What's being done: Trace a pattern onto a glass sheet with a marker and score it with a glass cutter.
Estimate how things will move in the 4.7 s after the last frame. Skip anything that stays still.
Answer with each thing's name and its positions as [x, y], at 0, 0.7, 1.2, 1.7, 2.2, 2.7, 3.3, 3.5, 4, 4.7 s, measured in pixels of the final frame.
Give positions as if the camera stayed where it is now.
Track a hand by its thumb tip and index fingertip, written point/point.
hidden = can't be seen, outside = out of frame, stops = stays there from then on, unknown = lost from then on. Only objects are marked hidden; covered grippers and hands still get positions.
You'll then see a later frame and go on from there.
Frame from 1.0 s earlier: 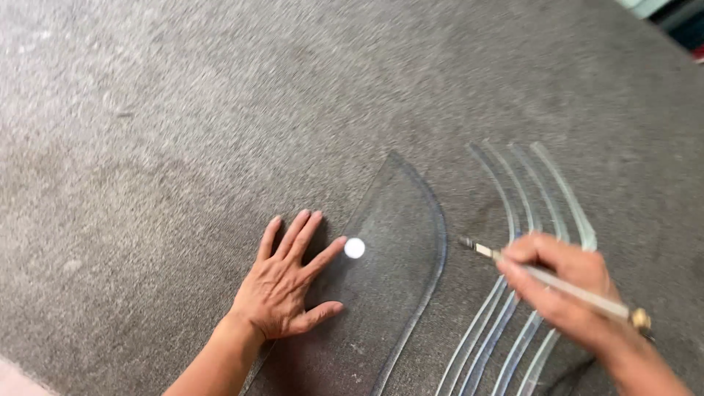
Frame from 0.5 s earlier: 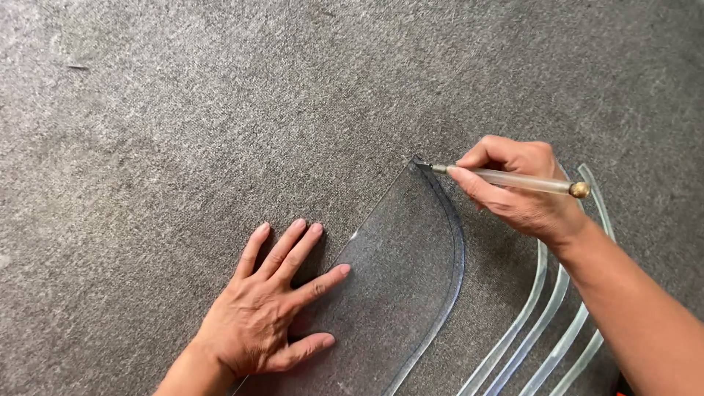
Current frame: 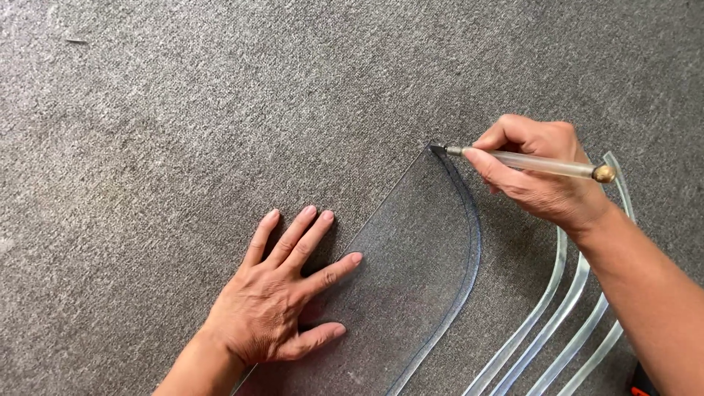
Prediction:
glass cutter with clear handle and brass end: [523, 162] [522, 161] [515, 168] [510, 170] [520, 188] [527, 201] [532, 228] [536, 235] [538, 259] [531, 296]
right hand: [468, 154]/[478, 158] [466, 155]/[475, 157] [460, 158]/[474, 161] [458, 159]/[475, 165] [467, 171]/[487, 179] [473, 182]/[492, 192] [482, 201]/[498, 213] [486, 208]/[500, 220] [489, 227]/[501, 242] [489, 257]/[498, 271]

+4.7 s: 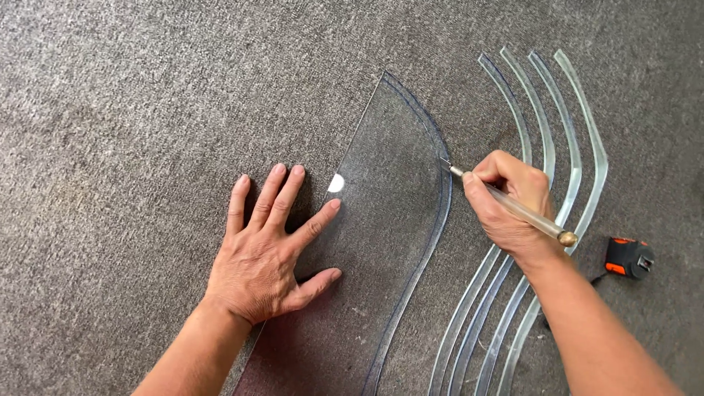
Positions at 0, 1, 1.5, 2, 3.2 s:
glass cutter with clear handle and brass end: [508, 201] [496, 247] [474, 285] [464, 303] [431, 378]
left hand: [342, 274]/[338, 201] [281, 278]/[262, 193] [137, 245]/[65, 175] stops
right hand: [465, 175]/[476, 186] [464, 219]/[472, 235] [452, 250]/[458, 271] [446, 265]/[448, 287] [414, 329]/[413, 354]

